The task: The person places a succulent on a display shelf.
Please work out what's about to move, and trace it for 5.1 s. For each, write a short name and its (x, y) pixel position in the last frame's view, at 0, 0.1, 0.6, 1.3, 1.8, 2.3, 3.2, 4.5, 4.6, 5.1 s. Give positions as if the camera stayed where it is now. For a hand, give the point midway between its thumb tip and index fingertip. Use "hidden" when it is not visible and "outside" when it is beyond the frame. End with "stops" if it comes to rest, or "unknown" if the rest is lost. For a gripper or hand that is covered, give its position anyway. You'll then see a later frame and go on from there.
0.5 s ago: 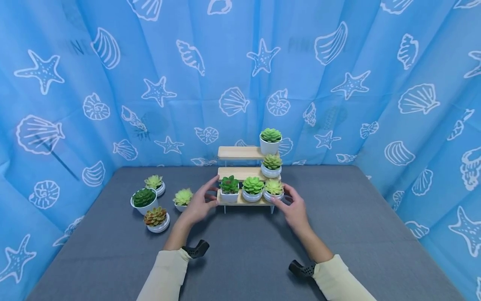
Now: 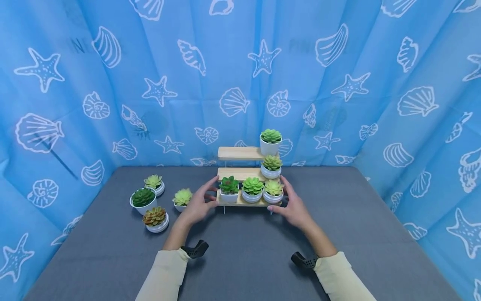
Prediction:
reddish-brown succulent in round white pot: (156, 220) (156, 220) (156, 220) (156, 220) (156, 220) (156, 220) (158, 219) (183, 193) (187, 189) (205, 171)
left hand: (224, 189) (223, 189) (223, 189) (217, 184) (192, 185) (164, 203) (156, 219) (186, 194) (189, 189) (208, 171)

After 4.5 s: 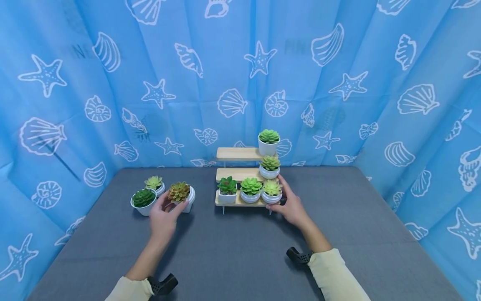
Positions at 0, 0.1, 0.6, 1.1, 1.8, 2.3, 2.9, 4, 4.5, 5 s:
reddish-brown succulent in round white pot: (181, 194) (185, 190) (203, 172) (216, 167) (223, 166) (229, 165) (238, 166) (246, 166) stops
left hand: (185, 194) (188, 190) (206, 171) (219, 165) (222, 165) (228, 167) (236, 168) (224, 164) (192, 184) (178, 201)

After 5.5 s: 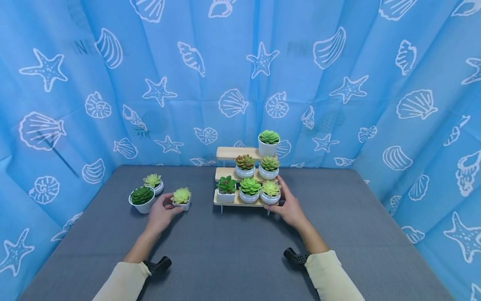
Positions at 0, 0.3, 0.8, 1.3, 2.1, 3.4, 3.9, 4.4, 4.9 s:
pale green succulent in square white pot: (182, 199) (184, 196) (192, 185) (207, 168) (226, 165) stops
left hand: (182, 200) (187, 197) (195, 185) (210, 168) (226, 166) (227, 166) (222, 167) (206, 185) (189, 198)

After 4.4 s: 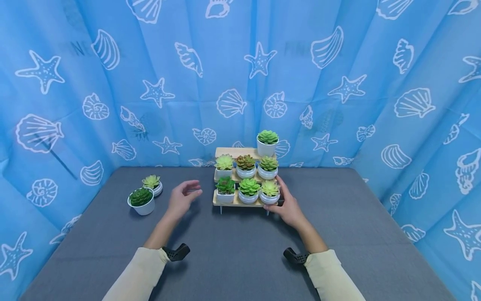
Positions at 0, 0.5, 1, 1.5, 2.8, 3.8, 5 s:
dark green succulent in tall round white pot: (141, 201) (141, 201) (141, 201) (138, 200) (130, 197) (123, 182) (173, 149)
left hand: (205, 186) (188, 200) (167, 209) (155, 215) (127, 197) (121, 177) (172, 142)

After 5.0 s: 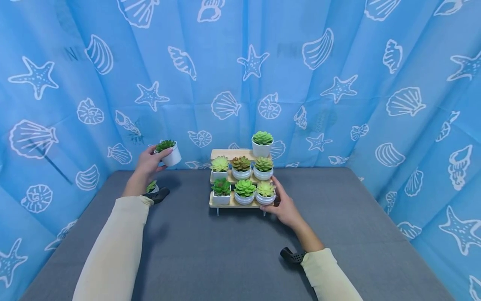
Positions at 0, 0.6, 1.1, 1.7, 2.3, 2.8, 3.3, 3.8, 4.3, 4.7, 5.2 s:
dark green succulent in tall round white pot: (168, 152) (197, 145) (212, 144) (217, 143) (226, 143) (237, 143) stops
left hand: (167, 145) (200, 139) (213, 139) (217, 140) (227, 143) (234, 146) (232, 151) (215, 161) (192, 174) (174, 178) (154, 180)

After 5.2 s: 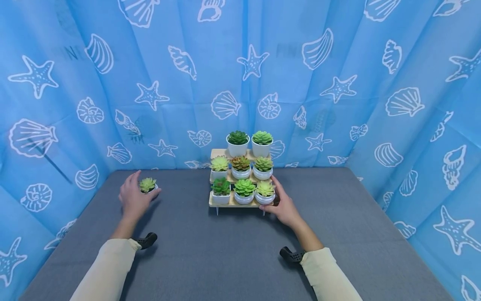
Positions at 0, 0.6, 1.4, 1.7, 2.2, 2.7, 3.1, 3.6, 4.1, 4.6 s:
small yellow-green succulent in round white pot: (149, 188) (148, 188) (148, 188) (150, 186) (157, 179) (171, 167) (183, 156) (199, 148) (213, 145) (218, 145)
left hand: (154, 180) (150, 187) (150, 191) (151, 189) (159, 181) (173, 168) (187, 158) (203, 150) (216, 146) (220, 145)

